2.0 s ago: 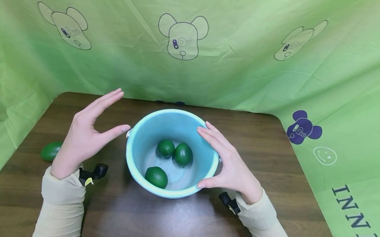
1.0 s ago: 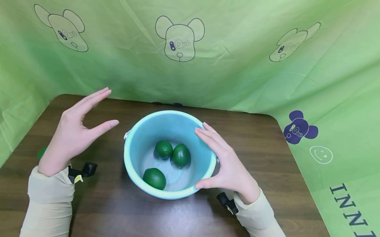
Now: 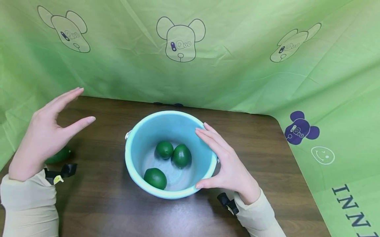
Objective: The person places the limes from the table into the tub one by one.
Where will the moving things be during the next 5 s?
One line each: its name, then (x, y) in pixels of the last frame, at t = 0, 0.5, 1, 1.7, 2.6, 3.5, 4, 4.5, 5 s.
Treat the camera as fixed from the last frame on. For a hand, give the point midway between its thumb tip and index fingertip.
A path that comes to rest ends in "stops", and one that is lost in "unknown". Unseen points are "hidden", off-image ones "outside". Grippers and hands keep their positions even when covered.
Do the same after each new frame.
green lime: (57, 155) (57, 155) (57, 155) (57, 155) (57, 155) (59, 149) (65, 144) (71, 141) (77, 132)
left hand: (96, 106) (83, 108) (73, 110) (76, 130) (79, 146) (78, 139) (82, 134) (88, 132) (92, 124)

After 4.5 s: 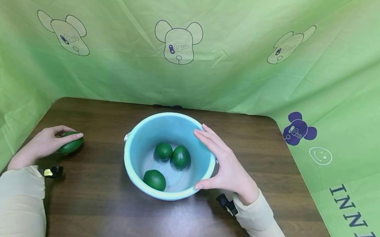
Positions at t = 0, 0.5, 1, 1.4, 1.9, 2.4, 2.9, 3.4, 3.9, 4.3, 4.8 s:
green lime: (70, 142) (76, 133) (79, 126) (82, 122) (89, 117) (98, 118) (112, 121) (126, 127) (142, 133) (153, 144) (162, 153)
left hand: (88, 134) (91, 126) (95, 119) (99, 116) (104, 112) (116, 114) (131, 120) (146, 127) (162, 135) (176, 148) (182, 157)

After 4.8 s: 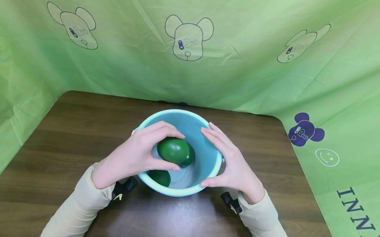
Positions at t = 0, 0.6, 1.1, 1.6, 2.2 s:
green lime: (173, 150) (179, 157) (180, 171) stops
left hand: (191, 155) (196, 162) (198, 161) stops

